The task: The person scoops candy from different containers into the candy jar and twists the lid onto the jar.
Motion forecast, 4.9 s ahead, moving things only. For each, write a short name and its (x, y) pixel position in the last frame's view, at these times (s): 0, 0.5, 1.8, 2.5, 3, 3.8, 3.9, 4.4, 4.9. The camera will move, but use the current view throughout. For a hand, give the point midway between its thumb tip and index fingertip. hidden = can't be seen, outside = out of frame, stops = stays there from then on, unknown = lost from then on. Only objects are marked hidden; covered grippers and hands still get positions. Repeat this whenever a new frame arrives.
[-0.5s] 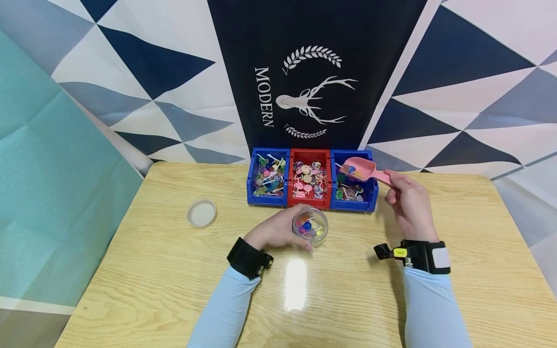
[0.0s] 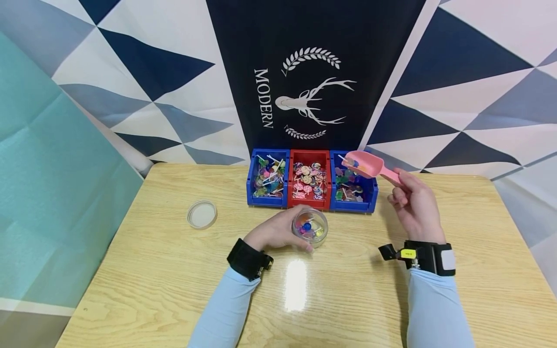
pink plastic scoop: (371, 166) (358, 176) (336, 207) (355, 180) (364, 167) (355, 175) (355, 177) (351, 177) (350, 180)
right hand: (406, 170) (395, 172) (364, 187) (390, 172) (385, 174) (371, 183) stops

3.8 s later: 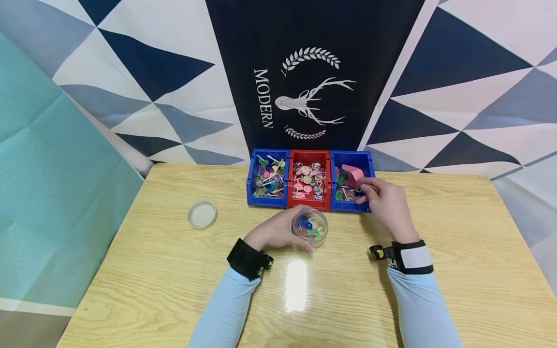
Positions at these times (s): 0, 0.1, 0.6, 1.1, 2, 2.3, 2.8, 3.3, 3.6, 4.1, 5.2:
right hand: (370, 183) (371, 181) (370, 181) (371, 180) (372, 181) (375, 182) (366, 181) (367, 179) (381, 175) (379, 178) (383, 180)

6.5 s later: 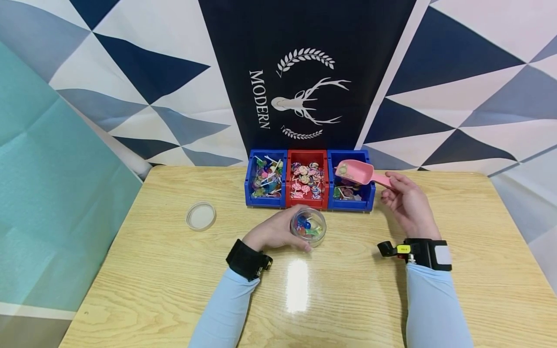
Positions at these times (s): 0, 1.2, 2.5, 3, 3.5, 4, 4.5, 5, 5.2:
pink plastic scoop: (359, 173) (335, 204) (348, 173) stops
right hand: (397, 174) (366, 184) (367, 184) (370, 180) (364, 186) (371, 180) (369, 182) (367, 179) (376, 176)

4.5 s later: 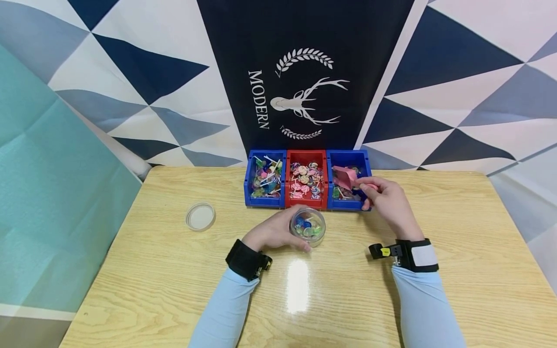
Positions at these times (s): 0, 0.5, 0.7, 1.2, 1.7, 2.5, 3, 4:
pink plastic scoop: (347, 178) (344, 177) (347, 177) (353, 174) (357, 171) (335, 202) (333, 204) (333, 207)
right hand: (368, 182) (367, 179) (375, 175) (388, 174) (395, 171) (369, 181) (365, 187) (361, 192)

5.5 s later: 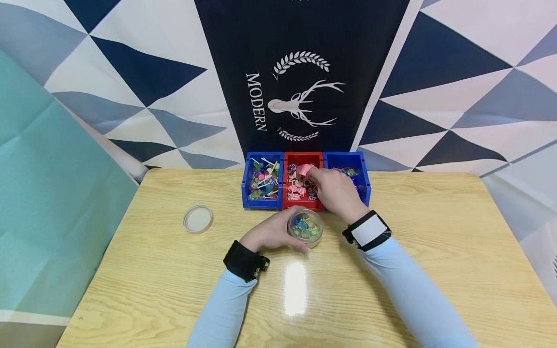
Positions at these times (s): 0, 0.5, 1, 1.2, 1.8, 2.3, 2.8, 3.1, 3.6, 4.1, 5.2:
pink plastic scoop: (305, 170) (307, 177) (308, 181) (304, 178) (305, 178) (307, 181) (306, 184) (308, 182) stops
right hand: (320, 179) (319, 179) (323, 181) (319, 187) (322, 185) (328, 179) (324, 183) (336, 178) (326, 184) (337, 180) (338, 181)

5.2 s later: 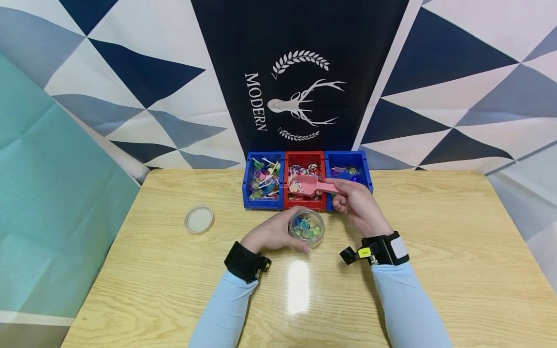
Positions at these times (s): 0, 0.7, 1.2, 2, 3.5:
pink plastic scoop: (311, 186) (318, 178) (324, 202) (320, 209) (303, 181)
scoopful of swirl lollipops: (296, 187) (300, 181) (310, 213) (303, 229) hidden
right hand: (340, 180) (356, 173) (353, 171) (342, 179) (322, 196)

